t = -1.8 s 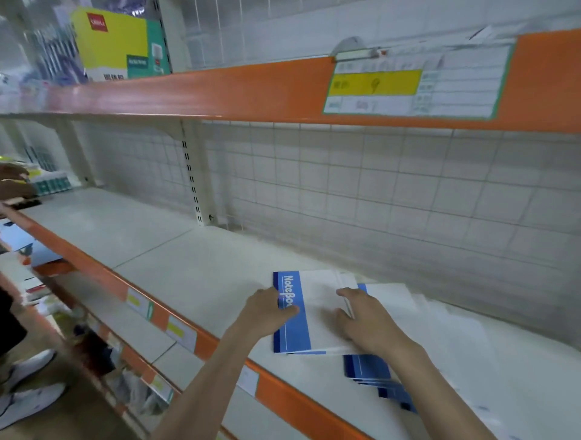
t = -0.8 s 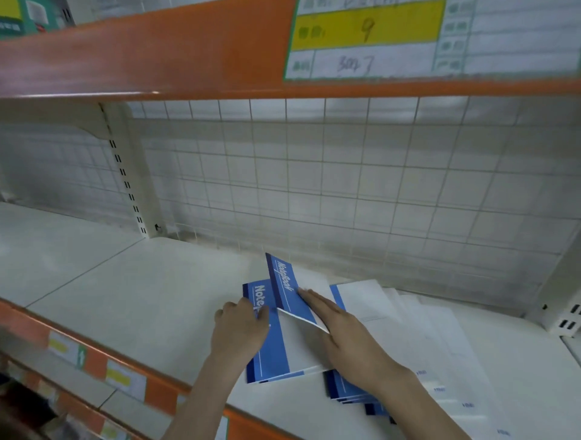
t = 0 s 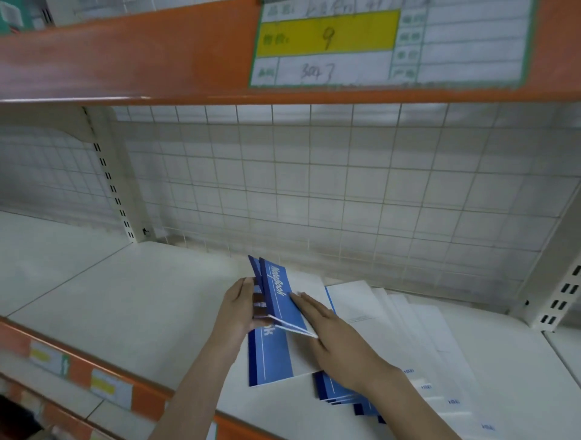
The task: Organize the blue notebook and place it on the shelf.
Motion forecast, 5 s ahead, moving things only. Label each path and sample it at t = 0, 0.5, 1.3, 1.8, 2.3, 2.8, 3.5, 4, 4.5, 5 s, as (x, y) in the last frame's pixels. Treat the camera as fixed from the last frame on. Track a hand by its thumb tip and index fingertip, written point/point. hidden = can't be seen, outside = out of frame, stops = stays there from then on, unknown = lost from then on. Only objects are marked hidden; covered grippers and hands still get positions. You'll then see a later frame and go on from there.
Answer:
bunch of blue and white notebooks: (292, 308) (299, 310) (341, 297) (359, 315) (351, 310) (377, 299) (372, 299) (373, 335) (467, 388) outside
left hand: (256, 284)/(265, 287) (253, 292)/(261, 297) (301, 282)/(312, 299) (315, 305)/(315, 297) (327, 298)/(320, 272) (351, 277)/(346, 258) (353, 308)/(348, 289) (331, 304)/(339, 307) (413, 335)/(422, 349) outside
right hand: (305, 332)/(291, 290) (301, 337)/(291, 298) (374, 311)/(336, 282) (365, 349)/(347, 302) (369, 333)/(380, 276) (402, 296)/(396, 284) (398, 303)/(394, 318) (411, 314)/(402, 338) (529, 399)/(537, 430) outside

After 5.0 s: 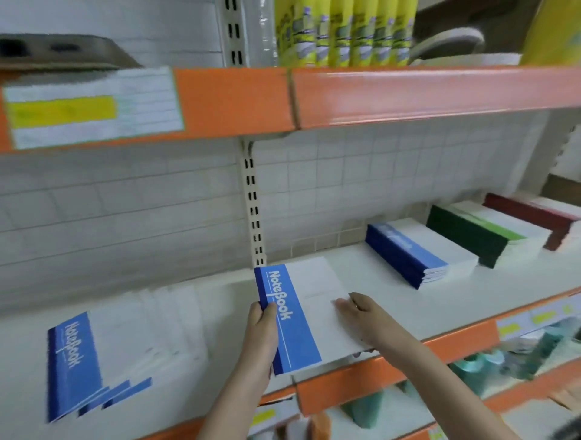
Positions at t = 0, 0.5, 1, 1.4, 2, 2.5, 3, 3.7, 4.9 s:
bunch of blue and white notebooks: (310, 311) (351, 294) (375, 262) (382, 250) (375, 260) (373, 262) (375, 259) (376, 254) (372, 245)
left hand: (270, 300)/(279, 306) (345, 280)/(351, 287) (380, 242)/(388, 245) (394, 236)/(400, 242) (395, 238)/(397, 246) (395, 238)/(393, 237) (394, 238)/(398, 233) (396, 233)/(398, 236) (340, 293)/(318, 285)
right hand: (336, 296)/(344, 313) (405, 276)/(407, 292) (436, 239)/(442, 251) (442, 223)/(438, 233) (438, 232)/(441, 241) (429, 226)/(420, 227) (426, 234)/(416, 228) (429, 227)/(424, 223) (380, 269)/(356, 248)

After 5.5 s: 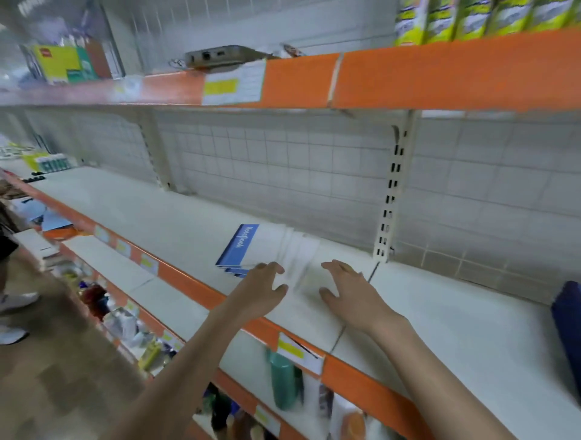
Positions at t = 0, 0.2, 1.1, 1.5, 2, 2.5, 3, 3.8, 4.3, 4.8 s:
bunch of blue and white notebooks: (265, 251) (265, 251) (265, 251) (262, 253) (261, 250) (259, 246) (267, 248) (275, 247) (270, 246) (279, 243)
left hand: (286, 282)/(283, 267) (252, 272)/(251, 259) (228, 236)/(222, 232) (253, 239)/(239, 232) (256, 247)/(242, 229) (240, 213)/(244, 220) (252, 238)/(247, 230) (264, 250)/(255, 236) (254, 238)/(251, 239) (257, 241)/(259, 240)
right hand: (322, 285)/(322, 257) (286, 277)/(289, 253) (245, 236)/(251, 222) (255, 238)/(263, 224) (252, 238)/(262, 224) (254, 236)/(257, 216) (250, 246)/(257, 226) (268, 244)/(267, 224) (247, 249)/(256, 231) (272, 245)/(270, 219)

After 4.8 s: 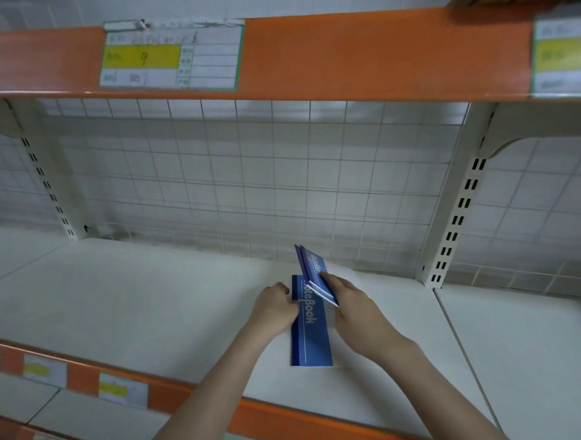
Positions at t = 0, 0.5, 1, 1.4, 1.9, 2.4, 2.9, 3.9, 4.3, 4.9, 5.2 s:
bunch of blue and white notebooks: (329, 295) (342, 302) (324, 269) (324, 274) (327, 269) (326, 274) (324, 276) (376, 326) (498, 351) outside outside
left hand: (294, 298)/(293, 294) (315, 277)/(318, 290) (302, 248)/(298, 239) (308, 256)/(301, 253) (289, 205)/(284, 237) (319, 291)/(314, 279) (315, 304)/(305, 292) (327, 297)/(337, 316) (427, 316)/(436, 335) outside outside
right hand: (338, 304)/(318, 266) (311, 344)/(313, 298) (340, 264)/(343, 250) (353, 253)/(351, 250) (359, 217)/(348, 225) (324, 292)/(319, 276) (329, 309)/(327, 295) (419, 334)/(415, 352) (544, 357)/(543, 379) outside outside

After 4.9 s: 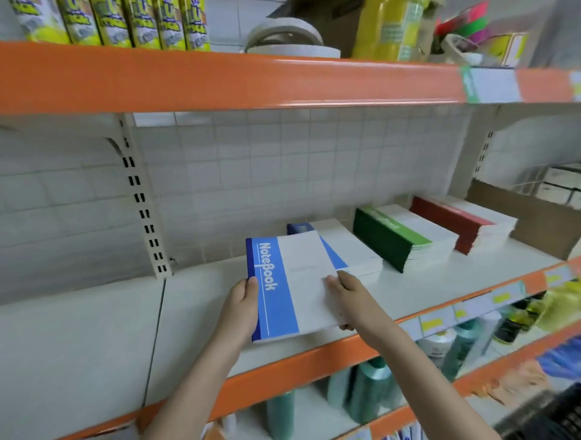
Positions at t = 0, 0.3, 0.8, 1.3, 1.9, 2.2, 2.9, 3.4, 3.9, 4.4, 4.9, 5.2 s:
bunch of blue and white notebooks: (296, 285) (316, 272) (330, 239) (337, 237) (333, 243) (335, 242) (336, 243) (343, 238) (341, 240) (347, 238) (342, 240) (342, 239)
left hand: (253, 274)/(266, 289) (275, 260)/(287, 273) (296, 232)/(306, 244) (308, 233)/(309, 247) (305, 237)/(302, 241) (302, 230)/(311, 239) (304, 232)/(325, 244) (321, 230)/(318, 235) (338, 275)/(310, 242) (347, 270)/(320, 235) (343, 285)/(325, 240) (336, 284)/(325, 243)
right hand: (328, 275)/(335, 289) (346, 261)/(354, 276) (356, 230)/(356, 245) (357, 229)/(371, 239) (357, 233)/(363, 245) (355, 227)/(343, 234) (355, 233)/(343, 237) (366, 221)/(347, 232) (365, 272)/(361, 237) (367, 260)/(358, 237) (364, 280)/(357, 249) (364, 278)/(360, 252)

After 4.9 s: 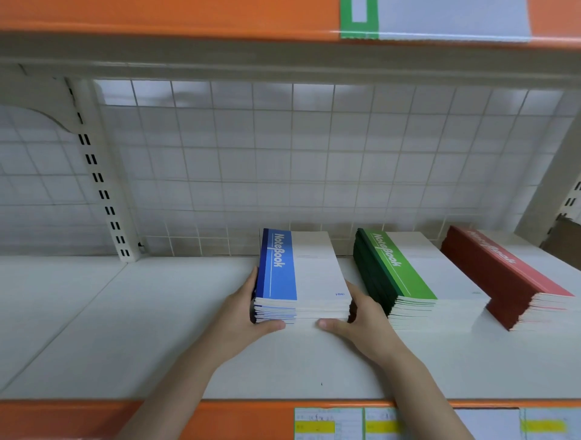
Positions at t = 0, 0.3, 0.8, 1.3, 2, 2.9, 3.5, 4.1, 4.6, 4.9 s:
left hand: (284, 324)/(272, 261) (279, 320)/(273, 265) (283, 319)/(272, 267) (278, 330)/(270, 266) (275, 298)/(269, 258) (252, 238)/(277, 256) (269, 242)/(278, 250) (271, 255)/(280, 267) (272, 256)/(281, 268) (279, 225)/(278, 227)
right hand: (317, 325)/(323, 282) (316, 323)/(322, 286) (316, 322)/(323, 288) (318, 331)/(324, 289) (320, 303)/(330, 263) (336, 249)/(322, 261) (329, 252)/(322, 256) (324, 252)/(322, 259) (322, 255)/(323, 263) (346, 221)/(350, 229)

